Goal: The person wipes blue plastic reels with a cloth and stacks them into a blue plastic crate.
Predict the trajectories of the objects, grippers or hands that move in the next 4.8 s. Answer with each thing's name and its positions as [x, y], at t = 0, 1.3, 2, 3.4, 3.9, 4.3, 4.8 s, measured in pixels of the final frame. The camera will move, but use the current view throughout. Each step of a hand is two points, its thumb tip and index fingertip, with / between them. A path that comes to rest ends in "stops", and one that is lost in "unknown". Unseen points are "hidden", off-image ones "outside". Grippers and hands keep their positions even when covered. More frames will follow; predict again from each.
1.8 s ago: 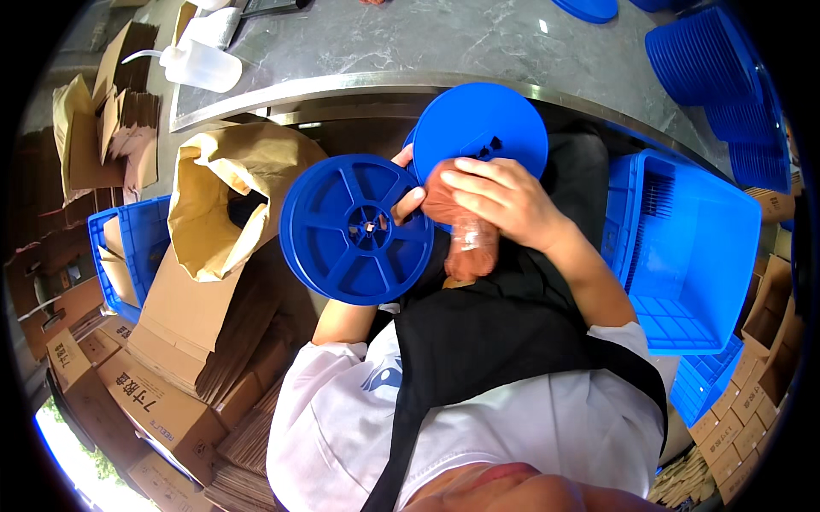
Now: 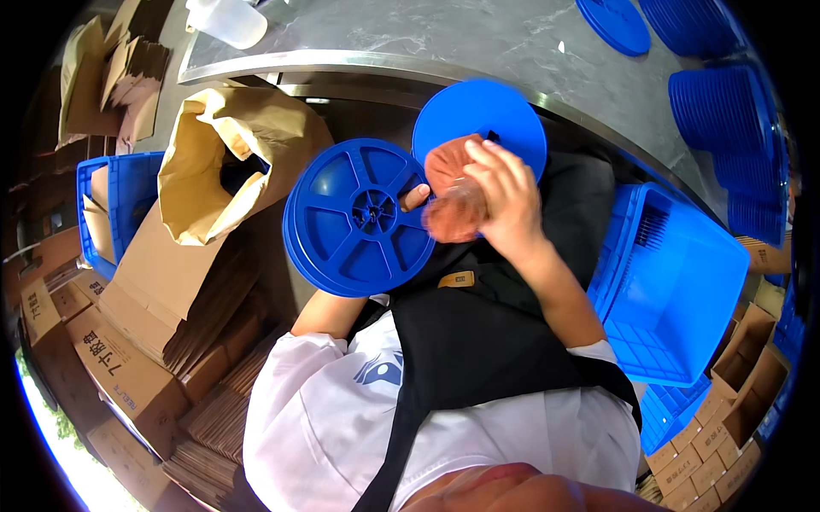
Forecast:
brown cloth wiping pad with handle: [455, 189] [496, 156] [499, 202] [579, 138] [470, 248] [444, 164] [458, 210]
batch of blue plastic reels: hidden hidden hidden hidden hidden [382, 208] [366, 220]
right hand: [476, 191]/[480, 164] [492, 156]/[497, 136] [508, 189]/[515, 169] [567, 137]/[568, 123] [452, 236]/[462, 216] [450, 176]/[456, 140] [478, 216]/[488, 189]

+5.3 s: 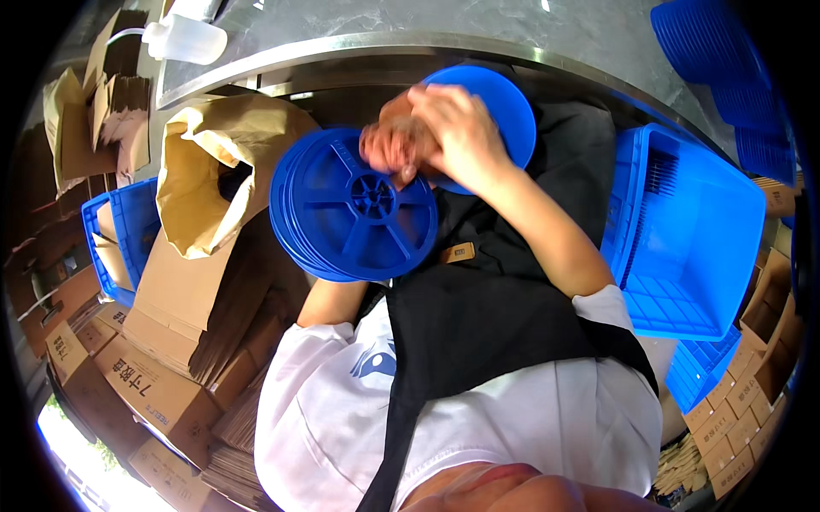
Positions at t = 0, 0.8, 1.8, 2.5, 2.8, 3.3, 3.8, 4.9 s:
brown cloth wiping pad with handle: [397, 138] [561, 100] [560, 116] [557, 134] [569, 131] [563, 123] [360, 111] [391, 110]
white squeeze bottle: [187, 40] [187, 40] [187, 40] [187, 40] [187, 40] [150, 71] [354, 221] [378, 206]
batch of blue plastic reels: [355, 205] [353, 190] [305, 18] stops
left hand: [414, 171]/[407, 128] [412, 157]/[401, 122] [268, 31]/[266, 27] [264, 30]/[243, 21] [197, 77]/[187, 79] [200, 43]/[152, 79] [374, 241]/[349, 200] [390, 228]/[375, 191]
right hand: [439, 144]/[425, 112] [542, 106]/[519, 84] [557, 122]/[545, 103] [558, 140]/[552, 122] [579, 136]/[569, 124] [570, 124]/[554, 112] [369, 100]/[354, 105] [393, 96]/[385, 101]

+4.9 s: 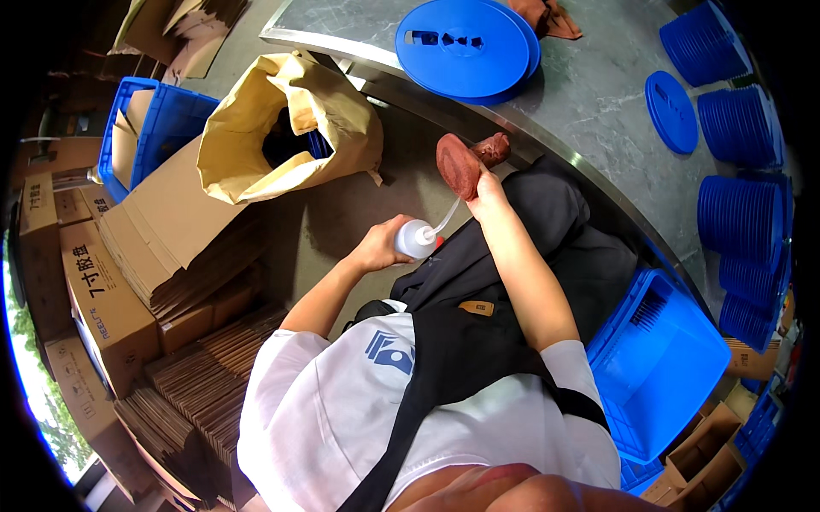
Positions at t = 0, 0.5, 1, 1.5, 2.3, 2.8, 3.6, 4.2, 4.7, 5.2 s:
brown cloth wiping pad with handle: [464, 163] [463, 162] [467, 160] [464, 164] [603, 235] [673, 129] hidden [735, 292] [701, 251] [688, 280]
white squeeze bottle: [414, 239] [405, 214] [414, 236] [397, 226] outside outside stops
blue plastic reel: [671, 113] [671, 113] [671, 113] [671, 113] [671, 113] [671, 113] [791, 226] [768, 202] [749, 167] [718, 144]
tall stack of blue reels: [739, 215] [739, 215] [739, 215] [739, 215] [739, 215] [739, 215] [739, 215] [739, 215] [714, 179] [698, 175]
left hand: [412, 262]/[414, 224] [409, 236]/[403, 199] [413, 259]/[416, 219] [402, 250]/[390, 206] outside [626, 60]/[611, 36] [772, 257]/[772, 214] [729, 184]/[720, 161] [697, 129]/[689, 145] [698, 89]/[700, 112]
right hand: [473, 152]/[461, 152] [472, 153]/[460, 152] [474, 150]/[460, 145] [474, 154]/[459, 149] [617, 233]/[613, 208] [687, 135]/[675, 121] unknown

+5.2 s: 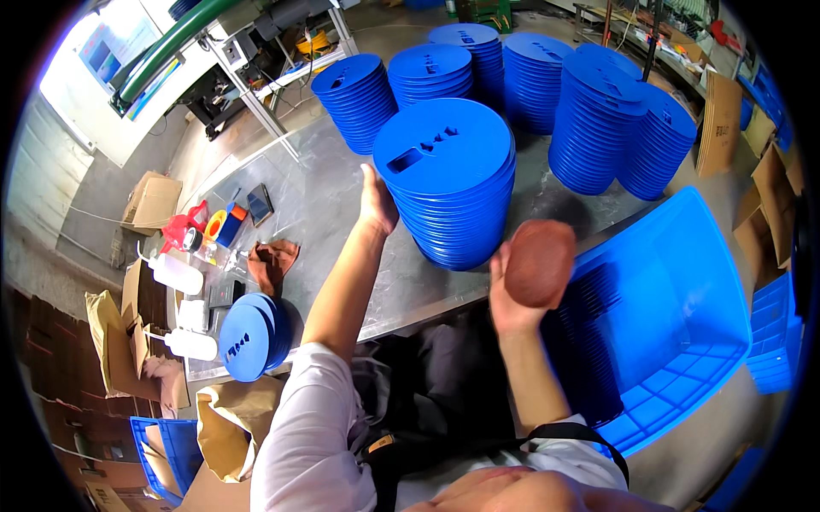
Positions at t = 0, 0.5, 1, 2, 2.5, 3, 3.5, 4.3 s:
brown cloth wiping pad with handle: [538, 262] [529, 107] [515, 224] [436, 368] [379, 383] [325, 372] [358, 425] [405, 387]
blue plastic reel: [442, 145] [451, 134] [402, 204] [399, 359] [351, 351] [243, 439] stops
batch of blue plastic reels: hidden [456, 163] [399, 223] [361, 381] [357, 397] [352, 392] [374, 378] [370, 391]
left hand: [364, 162]/[401, 159] [395, 150]/[404, 156] [328, 266]/[337, 217] [325, 403]/[313, 377] [332, 401]/[326, 375] [338, 417]/[322, 388] [351, 418]/[335, 392] [347, 420]/[339, 391]
right hand: [562, 263]/[539, 233] [546, 105]/[521, 104] [534, 222]/[523, 186] [444, 372]/[436, 350] [380, 384]/[356, 348] [310, 381]/[309, 344] [375, 421]/[358, 398] [403, 388]/[397, 371]

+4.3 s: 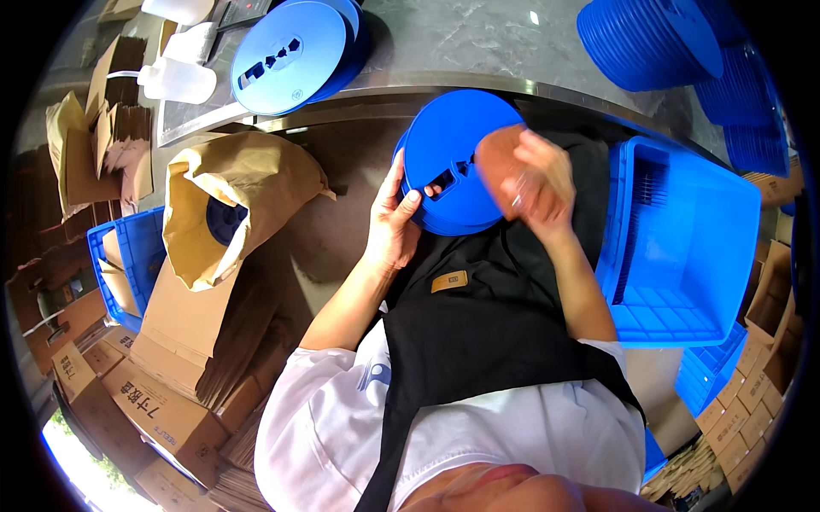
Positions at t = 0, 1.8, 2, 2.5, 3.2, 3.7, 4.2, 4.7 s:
brown cloth wiping pad with handle: [515, 173] [494, 213] [526, 144] [467, 115] [576, 120] [357, 262] [540, 161] [547, 114]
batch of blue plastic reels: [461, 161] [364, 208] [363, 209] [365, 213] [361, 210] [380, 184] [364, 223] [366, 224]
left hand: [421, 194]/[406, 151] [420, 178]/[431, 169] [421, 177]/[427, 168] [424, 186]/[429, 170] [426, 169]/[433, 150] [442, 160]/[447, 137] [426, 166]/[431, 143] [424, 178]/[429, 153]
right hand: [508, 173]/[518, 149] [501, 202]/[506, 178] [515, 150]/[535, 129] [477, 127]/[483, 96] [570, 115]/[559, 104] [373, 248]/[362, 228] [527, 157]/[541, 134] [537, 109]/[554, 98]

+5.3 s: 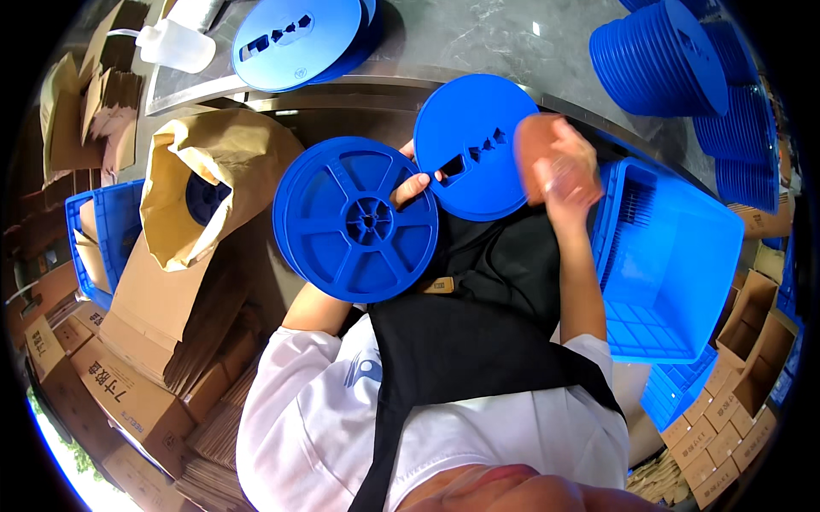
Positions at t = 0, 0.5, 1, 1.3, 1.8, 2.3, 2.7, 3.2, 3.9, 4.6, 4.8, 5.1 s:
brown cloth wiping pad with handle: [551, 164] [511, 170] [423, 156] [569, 154] [521, 121] [533, 176] [530, 143] [470, 142] [518, 168] [516, 123] [445, 124] [435, 174]
batch of blue plastic reels: [356, 219] [377, 206] [376, 206] [363, 216] [355, 221] [356, 218] [376, 192] [369, 188] [283, 32] [271, 29] stops
blue plastic reel: hidden hidden hidden hidden hidden hidden hidden hidden [259, 34] [216, 282] [244, 318] [268, 332]
left hand: [422, 171]/[429, 146] [455, 158]/[445, 114] [433, 168]/[421, 122] [429, 163]/[422, 123] [421, 182]/[418, 142] [433, 166]/[431, 131] [437, 166]/[431, 130] [434, 154]/[417, 115] [235, 61]/[238, 56] [212, 203]/[215, 169] [224, 221]/[207, 190] [206, 220]/[193, 192]
right hand: [544, 156]/[555, 139] [482, 180]/[494, 147] [435, 164]/[431, 125] [548, 151]/[568, 137] [513, 129]/[534, 98] [522, 172]/[542, 157] [492, 144]/[483, 117] [444, 154]/[457, 118] [503, 168]/[510, 139] [497, 125]/[487, 97] [424, 137]/[409, 110] [391, 117]/[380, 92]

